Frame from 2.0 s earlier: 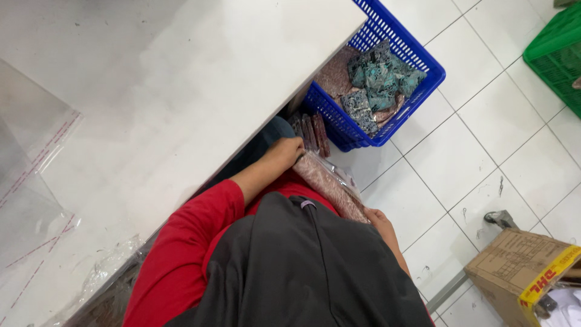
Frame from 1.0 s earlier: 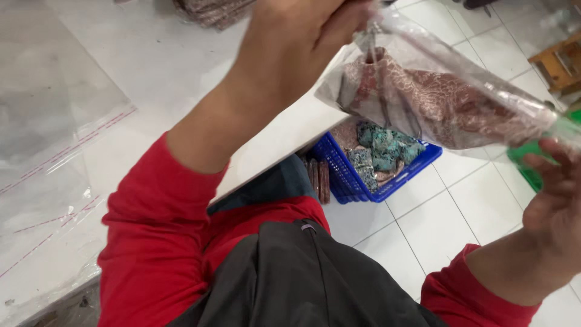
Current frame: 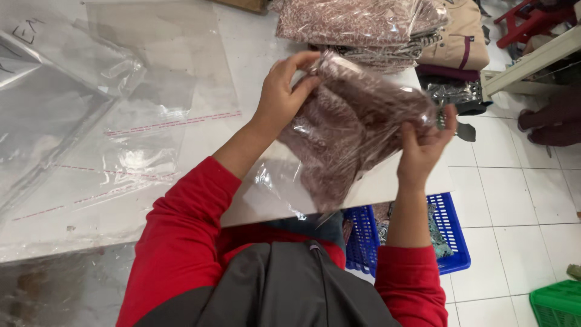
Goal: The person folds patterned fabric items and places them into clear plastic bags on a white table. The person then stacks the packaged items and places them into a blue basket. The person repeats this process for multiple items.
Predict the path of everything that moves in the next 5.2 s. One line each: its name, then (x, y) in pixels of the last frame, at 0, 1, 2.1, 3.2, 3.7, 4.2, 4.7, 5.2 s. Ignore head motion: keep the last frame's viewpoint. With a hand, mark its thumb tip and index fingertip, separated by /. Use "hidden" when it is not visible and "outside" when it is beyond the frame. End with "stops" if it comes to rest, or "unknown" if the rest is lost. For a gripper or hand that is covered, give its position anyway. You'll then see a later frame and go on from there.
pink patterned fabric in clear bag: (350, 123) (320, 132) (312, 133) (347, 148) (341, 161) (337, 166) (341, 164) (337, 157)
left hand: (315, 84)/(312, 59) (264, 181)/(267, 170) (319, 162)/(321, 147) (371, 161)/(378, 143) (381, 174)/(394, 154) (292, 185)/(289, 164) (284, 199)/(295, 178) (285, 212)/(294, 191)
right hand: (404, 127)/(448, 110) (313, 207)/(311, 188) (298, 185)/(295, 172) (319, 205)/(317, 192) (386, 147)/(387, 138) (369, 149)/(382, 134) (402, 147)/(417, 141) (308, 207)/(306, 185)

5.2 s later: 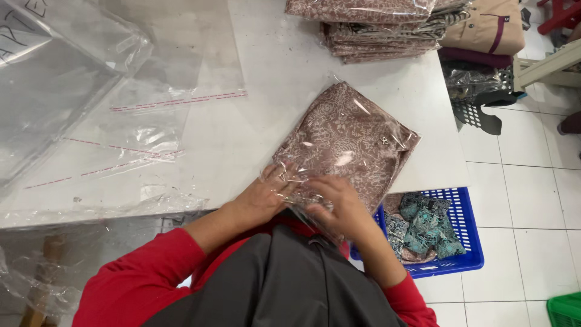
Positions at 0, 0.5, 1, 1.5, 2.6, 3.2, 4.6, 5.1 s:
pink patterned fabric in clear bag: (347, 150) (330, 163) (341, 142) (333, 146) (335, 144) (334, 137) (333, 132) (326, 140)
left hand: (289, 203)/(300, 182) (289, 195)/(266, 147) (282, 190)/(294, 164) (257, 168)/(264, 158) (301, 204)/(308, 191) (358, 154)/(360, 128) (360, 134)/(354, 99) (361, 132)/(358, 103)
right hand: (312, 200)/(312, 177) (313, 115)/(309, 115) (400, 198)/(410, 186) (362, 208)/(361, 199) (333, 201)/(333, 193) (316, 194)/(314, 183) (306, 186)/(303, 169) (298, 189)/(293, 178)

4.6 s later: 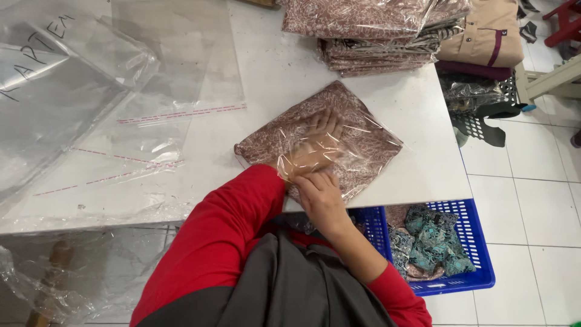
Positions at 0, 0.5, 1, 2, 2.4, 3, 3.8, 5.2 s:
pink patterned fabric in clear bag: (322, 144) (316, 151) (307, 161) (303, 160) (295, 164) (299, 163) (311, 164) (329, 146)
left hand: (351, 145)/(343, 112) (353, 143)/(349, 116) (329, 151)/(330, 125) (313, 143)/(328, 126) (311, 142)/(319, 136) (311, 146)/(317, 130) (277, 200)/(285, 171) (274, 201)/(276, 196)
right hand: (295, 195)/(291, 178) (286, 198)/(281, 187) (317, 185)/(324, 163) (296, 198)/(299, 177) (331, 175)/(340, 156) (332, 173)/(342, 152) (327, 170)/(339, 149) (301, 193)/(307, 162)

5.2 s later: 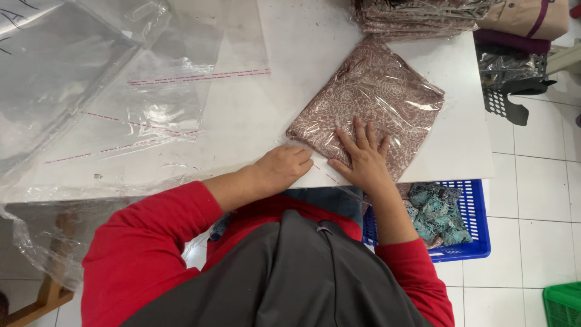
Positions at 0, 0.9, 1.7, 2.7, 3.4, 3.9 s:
pink patterned fabric in clear bag: (368, 114) (371, 110) (371, 110) (367, 121) (438, 131) outside
left hand: (303, 170)/(305, 164) (313, 162)/(313, 161) (275, 142)/(281, 140) (292, 143)/(289, 140) (466, 87)/(482, 75) outside
right hand: (329, 163)/(338, 129) (332, 163)/(341, 128) (359, 213)/(370, 184) (391, 187)/(392, 193) (487, 227)/(515, 212) (418, 238)/(416, 232)

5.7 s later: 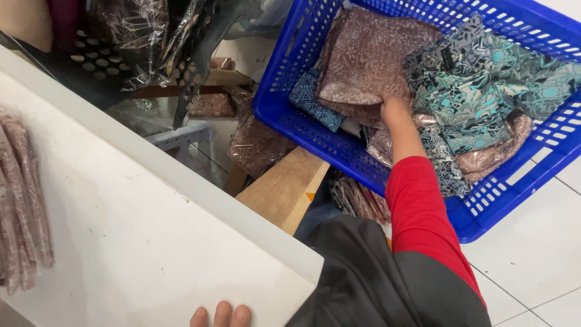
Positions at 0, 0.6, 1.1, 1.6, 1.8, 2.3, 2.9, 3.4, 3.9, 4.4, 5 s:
folded pink patterned fabric: (372, 64) (388, 155) outside hidden outside outside outside stops
right hand: (383, 100)/(376, 91) (412, 108)/(400, 97) unknown

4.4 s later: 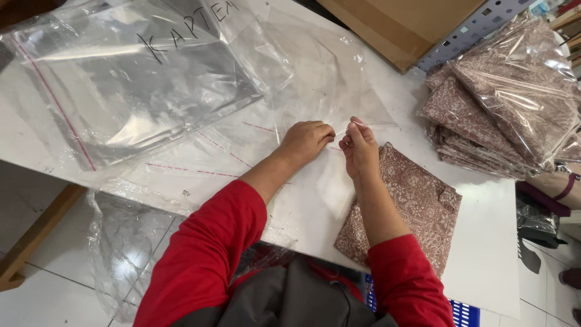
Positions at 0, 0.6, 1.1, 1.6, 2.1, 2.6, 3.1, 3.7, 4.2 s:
folded pink patterned fabric: (404, 211) (404, 211) (404, 211) (404, 211) (403, 224) (400, 221) (399, 221) (398, 218) (395, 219)
clear plastic bag with red strip: (318, 82) (326, 88) (327, 92) (331, 97) (366, 106) stops
left hand: (334, 140)/(331, 130) (335, 141)/(336, 124) (326, 114)/(325, 112) (324, 118)/(320, 108) (382, 175)/(374, 168) (389, 178)/(381, 167) (390, 178)/(380, 167) (390, 175)/(381, 165) (400, 177)/(395, 159)
right hand: (353, 126)/(353, 122) (359, 127)/(361, 125) (355, 140)/(361, 135) (420, 202)/(426, 193) (440, 228)/(451, 236) (464, 210)/(497, 210) (460, 212)/(482, 207) (460, 203)/(463, 204) (454, 207)/(460, 200)

